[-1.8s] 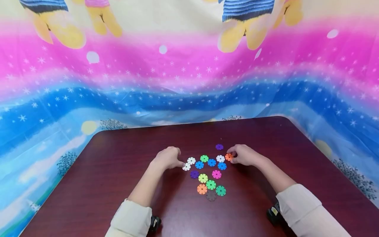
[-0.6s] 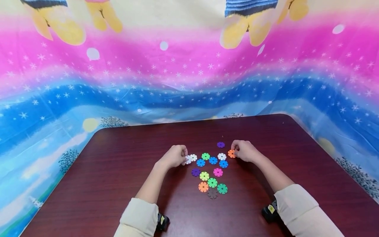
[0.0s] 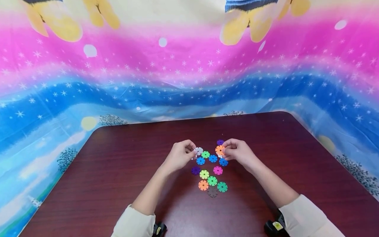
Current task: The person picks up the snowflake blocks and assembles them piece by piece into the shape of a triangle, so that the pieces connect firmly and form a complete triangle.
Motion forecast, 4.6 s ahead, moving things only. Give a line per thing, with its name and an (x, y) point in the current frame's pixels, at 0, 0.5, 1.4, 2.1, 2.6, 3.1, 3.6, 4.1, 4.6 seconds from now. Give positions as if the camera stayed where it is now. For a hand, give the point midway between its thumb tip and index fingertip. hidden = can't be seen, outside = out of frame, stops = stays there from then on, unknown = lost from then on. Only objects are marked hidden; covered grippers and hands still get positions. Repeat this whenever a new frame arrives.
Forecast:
orange snowflake block: (220, 151) (214, 151) (211, 152) (204, 148) (202, 147) (202, 148) (203, 151) (207, 153) (207, 155)
blue snowflake block: (223, 162) (223, 162) (223, 162) (223, 162) (223, 162) (224, 162) (219, 154) (217, 153) (216, 153)
left hand: (198, 153) (203, 154) (206, 157) (199, 152) (196, 151) (196, 151) (197, 153) (200, 156) (202, 157)
right hand: (225, 150) (218, 150) (214, 152) (225, 157) (224, 162) (226, 162) (224, 154) (223, 153) (220, 154)

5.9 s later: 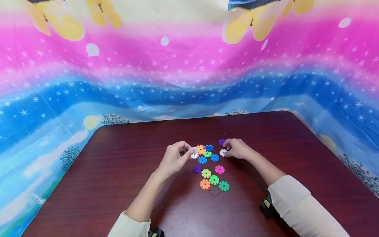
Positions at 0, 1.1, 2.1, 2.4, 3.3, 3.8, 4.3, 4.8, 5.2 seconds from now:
orange snowflake block: (201, 150) (200, 151) (201, 150) (202, 151) (202, 149) (196, 147) stops
blue snowflake block: (209, 148) (209, 149) (209, 149) (210, 149) (209, 148) (204, 145) stops
white snowflake block: (223, 153) (225, 153) (220, 149) (218, 149) (216, 148) (211, 146) stops
left hand: (195, 152) (194, 153) (195, 154) (196, 154) (195, 152) (190, 150) (187, 150) stops
right hand: (226, 151) (229, 151) (224, 147) (223, 147) (221, 145) (220, 158) (220, 170) (220, 171) (224, 168)

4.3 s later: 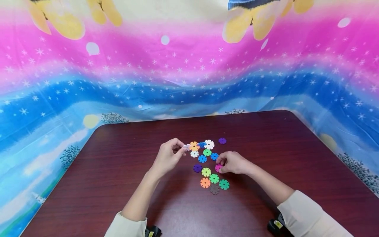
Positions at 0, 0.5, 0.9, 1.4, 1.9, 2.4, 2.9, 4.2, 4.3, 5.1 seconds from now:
white snowflake block: (187, 147) (186, 148) (187, 148) (187, 148) (189, 150) (191, 152) (192, 154) (199, 117) (198, 118) (191, 120)
orange snowflake block: (194, 146) (194, 146) (195, 147) (195, 148) (197, 149) (198, 151) (199, 153) (202, 125) (202, 125) (193, 126)
blue snowflake block: (202, 144) (202, 145) (202, 145) (203, 146) (204, 148) (206, 149) (206, 151) (205, 131) (204, 131) (194, 133)
white snowflake block: (209, 144) (209, 145) (209, 145) (210, 146) (211, 149) (213, 151) (213, 152) (209, 138) (207, 138) (195, 140)
pink snowflake block: (219, 169) (219, 168) (221, 168) (222, 155) (222, 149) (221, 151) (221, 152) (212, 145) (210, 145) (197, 147)
left hand: (188, 149) (188, 149) (188, 150) (188, 151) (190, 152) (191, 153) (193, 156) (204, 145) (206, 145) (198, 145)
right hand: (220, 169) (220, 170) (224, 167) (226, 155) (226, 150) (224, 151) (224, 152) (215, 148) (213, 148) (225, 136)

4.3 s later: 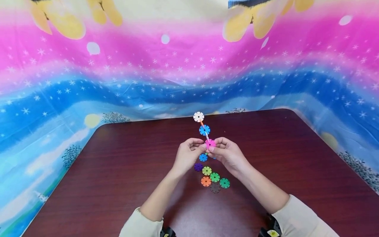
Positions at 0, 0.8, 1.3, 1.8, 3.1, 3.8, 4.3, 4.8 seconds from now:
white snowflake block: (198, 117) (191, 119) (188, 119) (188, 119) (193, 121) (197, 124) (196, 122) (189, 121)
orange snowflake block: (202, 124) (193, 125) (190, 126) (190, 125) (194, 128) (198, 129) (198, 128) (190, 127)
blue snowflake block: (204, 130) (194, 132) (192, 131) (191, 132) (196, 134) (199, 135) (198, 134) (190, 132)
white snowflake block: (207, 137) (196, 139) (193, 139) (193, 138) (198, 141) (200, 142) (199, 141) (192, 139)
pink snowflake block: (210, 144) (198, 146) (195, 145) (195, 145) (200, 148) (202, 150) (201, 148) (193, 146)
purple snowflake block: (223, 139) (223, 139) (222, 139) (222, 137) (208, 147) (207, 149) (207, 147) (201, 145)
left hand: (206, 144) (198, 144) (195, 144) (195, 143) (200, 146) (202, 147) (200, 146) (193, 145)
right hand: (214, 147) (225, 135) (226, 140) (227, 136) (213, 148) (211, 149) (213, 155) (224, 180)

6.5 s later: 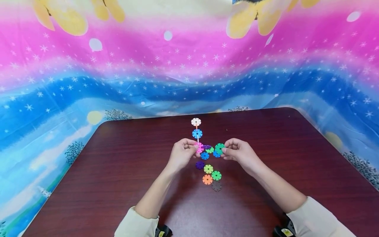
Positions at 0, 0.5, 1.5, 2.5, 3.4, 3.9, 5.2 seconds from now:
white snowflake block: (196, 122) (197, 121) (195, 124) (187, 122) (184, 123) (184, 123) (189, 126)
orange snowflake block: (197, 128) (198, 128) (197, 131) (189, 128) (186, 128) (186, 129) (191, 132)
blue snowflake block: (197, 134) (198, 134) (197, 136) (189, 134) (187, 134) (187, 134) (191, 138)
white snowflake block: (198, 140) (199, 141) (198, 143) (191, 141) (188, 140) (188, 140) (193, 143)
pink snowflake block: (199, 147) (200, 148) (200, 151) (193, 148) (190, 147) (190, 147) (195, 151)
purple snowflake block: (207, 147) (208, 147) (207, 151) (200, 147) (197, 146) (197, 147) (201, 149)
dark green snowflake block: (220, 149) (217, 148) (214, 150) (207, 146) (204, 145) (204, 146) (209, 149)
left hand: (199, 146) (200, 147) (200, 150) (193, 147) (191, 146) (190, 147) (195, 150)

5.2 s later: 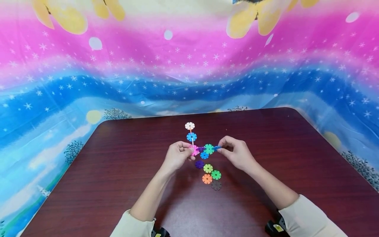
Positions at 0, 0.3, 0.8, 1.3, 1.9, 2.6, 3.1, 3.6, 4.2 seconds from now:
white snowflake block: (189, 126) (190, 127) (187, 125) (180, 123) (177, 123) (179, 124) (180, 124) (181, 123) (177, 123)
orange snowflake block: (191, 131) (191, 132) (188, 130) (181, 129) (179, 129) (180, 129) (181, 129) (182, 128) (178, 128)
blue snowflake block: (191, 137) (192, 138) (189, 136) (182, 134) stops
white snowflake block: (193, 143) (193, 144) (190, 142) (183, 140) stops
pink snowflake block: (195, 150) (195, 151) (192, 149) (186, 147) stops
purple snowflake block: (201, 149) (202, 150) (199, 148) (192, 145) (190, 145) (191, 145) (192, 146) (193, 145) (190, 144)
dark green snowflake block: (209, 149) (209, 150) (206, 147) (199, 145) stops
blue snowflake block: (217, 148) (217, 148) (215, 147) (208, 143) stops
light green snowflake block: (216, 174) (216, 174) (216, 174) (216, 174) (217, 175) (211, 176) (207, 179) (207, 180) (211, 167)
orange snowflake block: (207, 178) (207, 178) (207, 178) (207, 178) (207, 178) (202, 182) (199, 183) stops
left hand: (195, 149) (195, 150) (192, 148) (186, 146) stops
right hand: (220, 149) (220, 150) (220, 150) (220, 163) (218, 176) (218, 175) (214, 179) (209, 183) (214, 166)

